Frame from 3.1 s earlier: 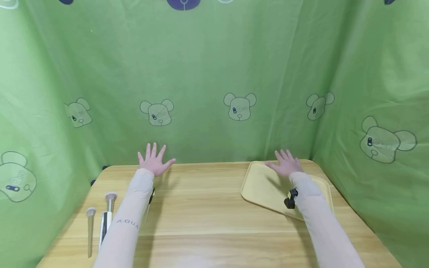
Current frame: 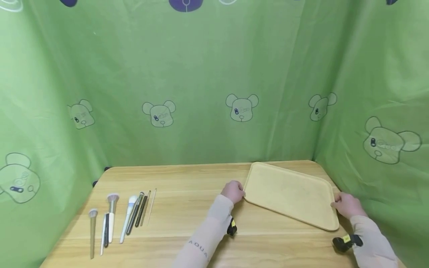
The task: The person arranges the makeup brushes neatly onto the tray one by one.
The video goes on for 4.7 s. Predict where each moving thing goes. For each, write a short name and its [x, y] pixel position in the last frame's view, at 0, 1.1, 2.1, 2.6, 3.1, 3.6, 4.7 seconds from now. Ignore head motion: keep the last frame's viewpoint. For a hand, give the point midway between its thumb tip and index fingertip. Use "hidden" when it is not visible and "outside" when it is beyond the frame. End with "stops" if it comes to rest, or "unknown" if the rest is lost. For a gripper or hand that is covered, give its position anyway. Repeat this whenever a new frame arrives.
yellow tray: [290, 195] [267, 196] [229, 197] [218, 199] stops
left hand: [253, 192] [232, 200] [198, 210] [186, 215] [185, 215] [177, 203] [162, 199]
right hand: [342, 201] [317, 198] [277, 193] [265, 193] stops

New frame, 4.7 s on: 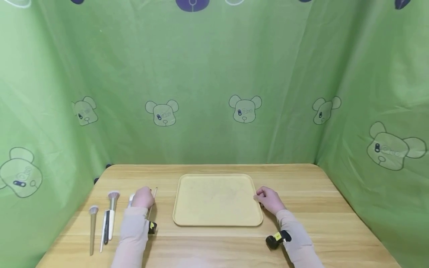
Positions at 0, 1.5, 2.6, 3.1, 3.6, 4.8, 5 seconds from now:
thin white makeup brush: [153, 202] [157, 198] [188, 191] [210, 189] [230, 197] [249, 199] [250, 199]
left hand: [163, 198] [169, 197] [201, 186] [221, 185] [239, 190] [258, 197] [259, 197]

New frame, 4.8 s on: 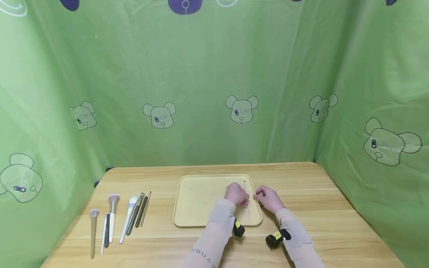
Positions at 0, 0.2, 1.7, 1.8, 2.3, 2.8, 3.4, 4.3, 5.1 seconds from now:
left hand: [256, 197] [258, 197] [259, 195] [259, 195] [259, 195] [256, 192] [234, 184] [189, 187] [162, 198]

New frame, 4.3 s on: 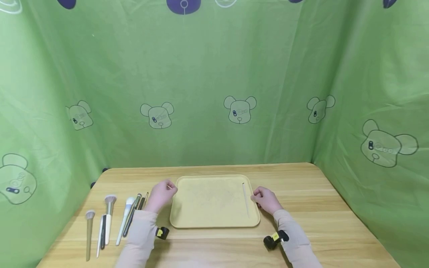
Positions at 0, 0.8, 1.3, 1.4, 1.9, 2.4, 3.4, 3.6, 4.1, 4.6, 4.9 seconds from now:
thin brown and gold makeup brush: [144, 204] [144, 204] [143, 208] [144, 208] [148, 204] [148, 203] [152, 199] [154, 197] [165, 195] [184, 194] [197, 194]
black makeup brush: [141, 205] [141, 205] [141, 205] [141, 205] hidden hidden hidden hidden [158, 215] [165, 210] [170, 207]
left hand: [186, 188] [159, 199] [155, 204] [156, 204] [157, 203] [159, 203] [164, 200] [165, 198] [178, 191] [198, 188] [209, 188]

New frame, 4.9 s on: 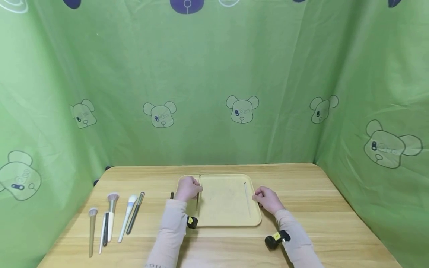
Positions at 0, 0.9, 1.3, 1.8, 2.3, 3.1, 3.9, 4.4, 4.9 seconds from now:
thin brown and gold makeup brush: [198, 193] [228, 198] [235, 199] [240, 200] stops
left hand: [210, 187] [239, 191] [246, 194] [251, 196] [252, 196] [251, 196] [252, 195] [247, 190] [226, 184]

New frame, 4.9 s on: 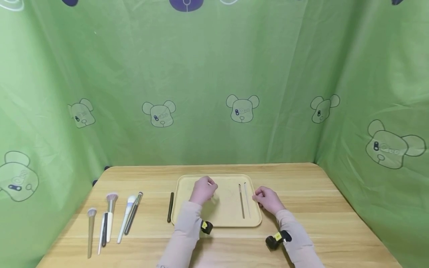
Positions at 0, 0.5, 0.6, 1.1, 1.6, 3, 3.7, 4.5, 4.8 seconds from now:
black makeup brush: [170, 207] [170, 207] [170, 207] [170, 207] [170, 208] [166, 205] [174, 196] [202, 193] [212, 194]
left hand: [226, 184] [200, 185] [195, 186] [181, 198] [180, 200] [180, 199] [187, 190] [213, 186] [223, 187]

